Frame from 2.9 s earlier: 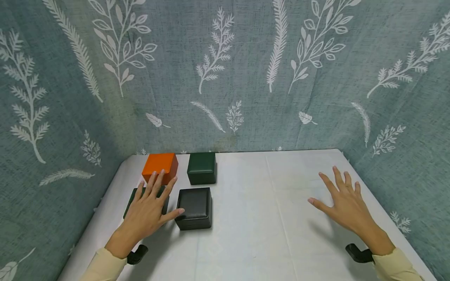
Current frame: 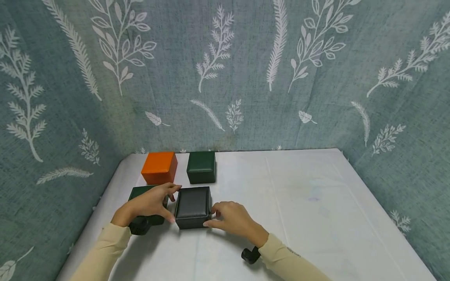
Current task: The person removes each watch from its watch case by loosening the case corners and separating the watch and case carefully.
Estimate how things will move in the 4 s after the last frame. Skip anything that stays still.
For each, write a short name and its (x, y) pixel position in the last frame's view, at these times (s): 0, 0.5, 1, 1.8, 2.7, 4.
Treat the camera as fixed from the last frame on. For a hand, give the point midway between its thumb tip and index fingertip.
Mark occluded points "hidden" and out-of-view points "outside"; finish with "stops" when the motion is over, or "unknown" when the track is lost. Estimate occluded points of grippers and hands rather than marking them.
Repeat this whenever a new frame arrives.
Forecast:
black watch case: (193, 208) (193, 207) (194, 207) (213, 204) (251, 204) (258, 212)
left hand: (175, 201) (176, 203) (177, 203) (195, 198) (232, 199) (237, 207)
right hand: (203, 219) (202, 218) (203, 218) (220, 214) (256, 215) (267, 219)

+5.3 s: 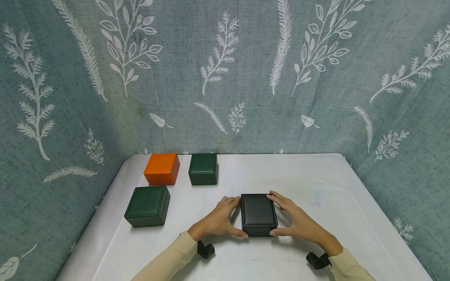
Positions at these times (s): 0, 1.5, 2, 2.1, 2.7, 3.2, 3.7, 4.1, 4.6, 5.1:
right hand: (262, 213) (262, 207) (262, 204) (262, 204) (262, 200) (262, 196) (262, 188) (271, 190) (270, 187) (267, 187)

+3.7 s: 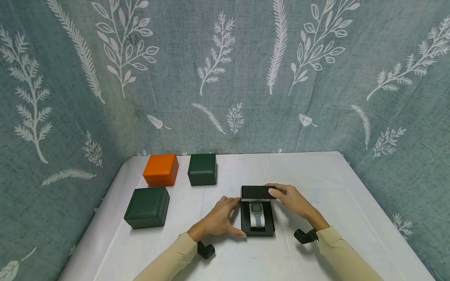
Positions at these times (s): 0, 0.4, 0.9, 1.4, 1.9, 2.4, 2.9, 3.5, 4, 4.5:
right hand: (261, 187) (270, 190) (269, 186) (266, 187) (268, 184) (266, 206) (265, 217) stops

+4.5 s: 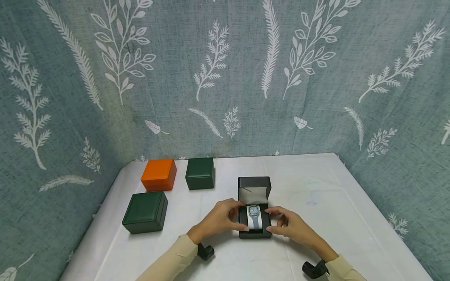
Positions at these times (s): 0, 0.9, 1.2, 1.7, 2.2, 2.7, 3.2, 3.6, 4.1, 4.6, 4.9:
left hand: (241, 216) (244, 216) (245, 216) (245, 216) (246, 216) (247, 217) (246, 214) (245, 214) (247, 213) stops
right hand: (260, 219) (260, 219) (261, 219) (260, 219) (261, 219) (261, 219) (260, 219) (262, 218) (259, 212) (253, 213) (252, 213)

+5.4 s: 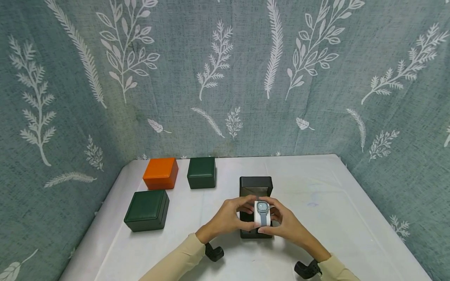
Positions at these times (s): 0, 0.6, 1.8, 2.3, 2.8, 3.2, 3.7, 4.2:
blue-gray wristwatch: (263, 212) (263, 213) (265, 212) (266, 212) (266, 213) (267, 213) (269, 214) (281, 210)
right hand: (254, 212) (254, 213) (255, 213) (255, 212) (257, 214) (258, 213) (259, 214) (273, 210)

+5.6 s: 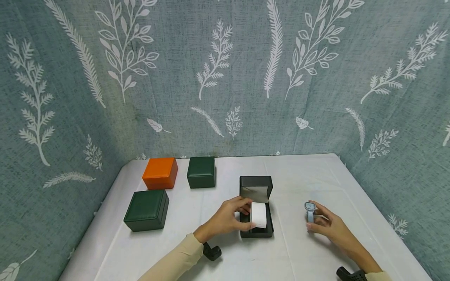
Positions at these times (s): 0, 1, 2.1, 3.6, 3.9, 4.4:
right hand: (302, 211) (307, 211) (311, 211) (287, 208) (275, 210) (264, 212)

